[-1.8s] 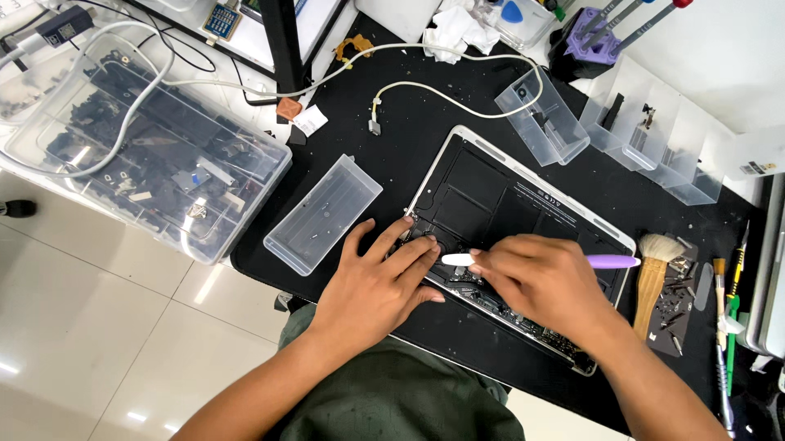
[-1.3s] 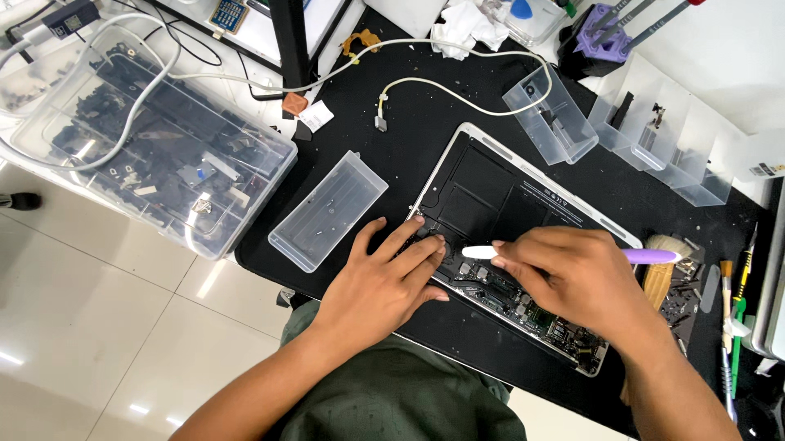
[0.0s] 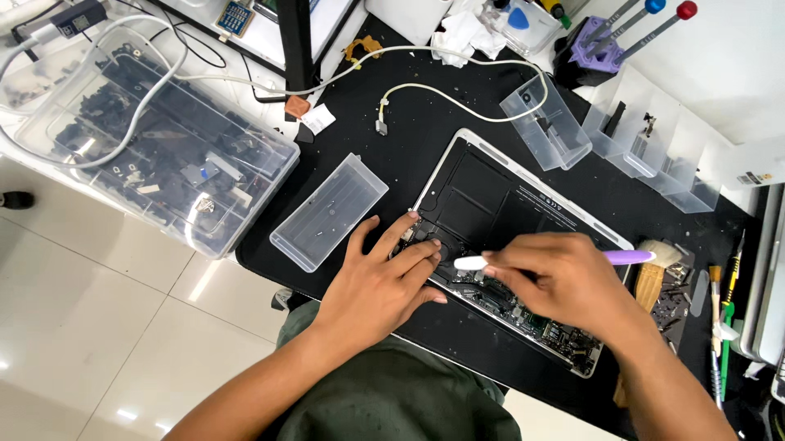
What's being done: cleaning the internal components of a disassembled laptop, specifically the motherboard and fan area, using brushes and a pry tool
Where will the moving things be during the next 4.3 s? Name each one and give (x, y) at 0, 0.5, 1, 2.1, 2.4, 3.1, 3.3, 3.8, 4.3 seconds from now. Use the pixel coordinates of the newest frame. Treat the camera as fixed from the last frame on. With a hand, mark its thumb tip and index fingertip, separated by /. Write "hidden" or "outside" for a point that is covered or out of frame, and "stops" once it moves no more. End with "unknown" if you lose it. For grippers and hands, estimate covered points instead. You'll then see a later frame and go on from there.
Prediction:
purple and white toothbrush: (554, 260) (553, 260) (561, 259) (540, 259) (548, 268) (546, 259) (555, 258) (549, 257) (538, 266)
right hand: (481, 276)/(485, 277) (479, 276)/(482, 274) (481, 267)/(493, 272) (472, 266)/(481, 269) (482, 278)/(490, 278) (481, 270)/(487, 273) (489, 271)/(503, 290) (481, 268)/(489, 283) (476, 272)/(497, 294)

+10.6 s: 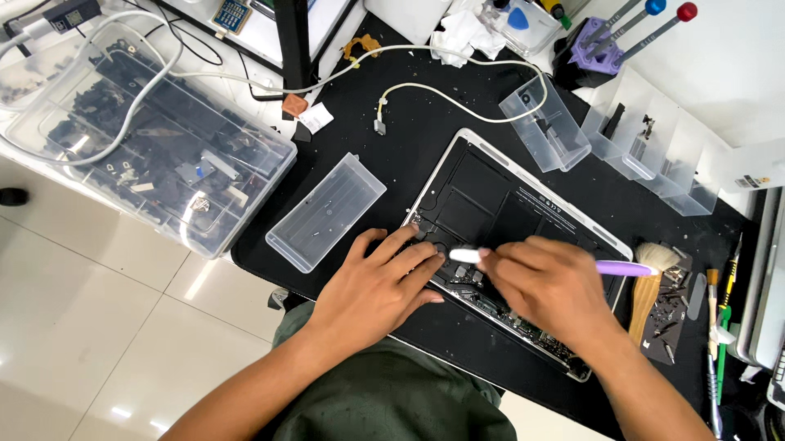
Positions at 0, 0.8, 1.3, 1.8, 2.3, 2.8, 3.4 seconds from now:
purple and white toothbrush: (553, 263) (559, 259) (557, 259) (548, 261) (539, 266) (534, 265) (552, 256)
left hand: (439, 294)/(436, 259) (439, 293)/(432, 264) (439, 293)/(433, 264) (441, 293)/(429, 268) (439, 293)/(440, 255) (432, 286)/(441, 252) (428, 283)/(443, 260)

